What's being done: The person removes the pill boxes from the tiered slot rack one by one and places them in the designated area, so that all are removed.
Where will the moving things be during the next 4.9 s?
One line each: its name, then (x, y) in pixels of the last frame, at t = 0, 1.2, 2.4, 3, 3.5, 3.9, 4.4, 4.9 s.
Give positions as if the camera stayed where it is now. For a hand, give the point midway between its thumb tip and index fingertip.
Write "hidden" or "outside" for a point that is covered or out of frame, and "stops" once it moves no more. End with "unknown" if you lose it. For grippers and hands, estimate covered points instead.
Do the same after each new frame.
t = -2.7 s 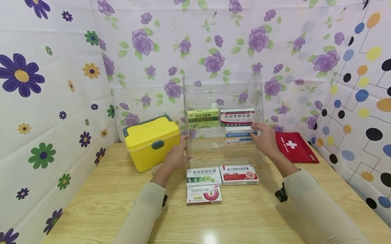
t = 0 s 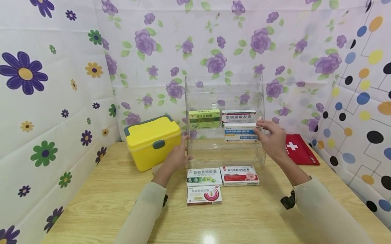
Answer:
blue and white pill box: (241, 134) (240, 148) (243, 177) (245, 190) (245, 193) stops
right hand: (251, 126) (252, 140) (250, 164) (251, 173) (251, 178) stops

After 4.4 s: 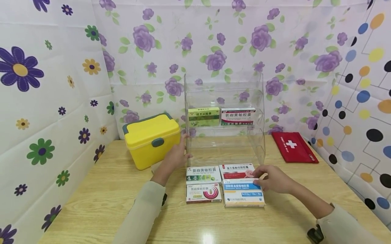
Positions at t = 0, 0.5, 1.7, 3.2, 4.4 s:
right hand: (249, 178) (249, 177) (243, 155) (226, 123) (213, 111)

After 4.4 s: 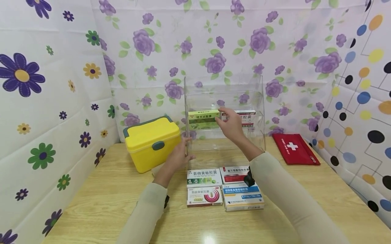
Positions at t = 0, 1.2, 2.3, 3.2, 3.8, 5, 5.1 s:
yellow-green pill box: (205, 119) (204, 119) (204, 119) (210, 110) (214, 108) (226, 125) (227, 126)
right hand: (213, 114) (210, 115) (211, 113) (218, 105) (224, 103) (237, 119) (238, 120)

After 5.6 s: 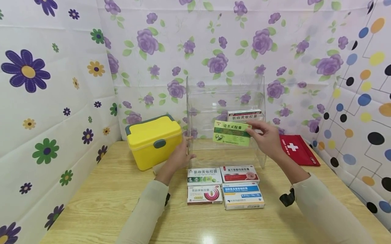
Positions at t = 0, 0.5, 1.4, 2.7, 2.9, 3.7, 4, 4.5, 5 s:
yellow-green pill box: (232, 134) (238, 141) (254, 156) (277, 169) (279, 170) (276, 173) (275, 173) (274, 176) (273, 176)
right hand: (244, 126) (249, 133) (264, 146) (285, 158) (286, 159) (281, 161) (279, 164) (278, 165) (273, 155)

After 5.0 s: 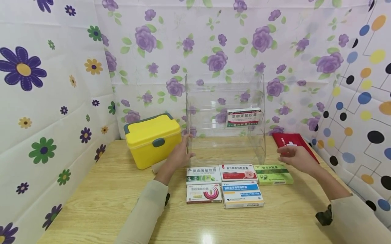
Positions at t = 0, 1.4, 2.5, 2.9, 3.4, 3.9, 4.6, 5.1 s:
right hand: (273, 154) (259, 121) (248, 110) (248, 110) (246, 113) (245, 108) (249, 107) (252, 115)

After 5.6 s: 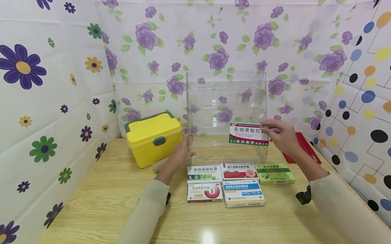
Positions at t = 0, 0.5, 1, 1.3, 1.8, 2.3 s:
white, magenta and green pill box: (249, 134) (257, 147) (269, 165) (279, 173) (289, 188) (284, 193)
right hand: (258, 126) (265, 138) (275, 154) (283, 163) (291, 173) (286, 178)

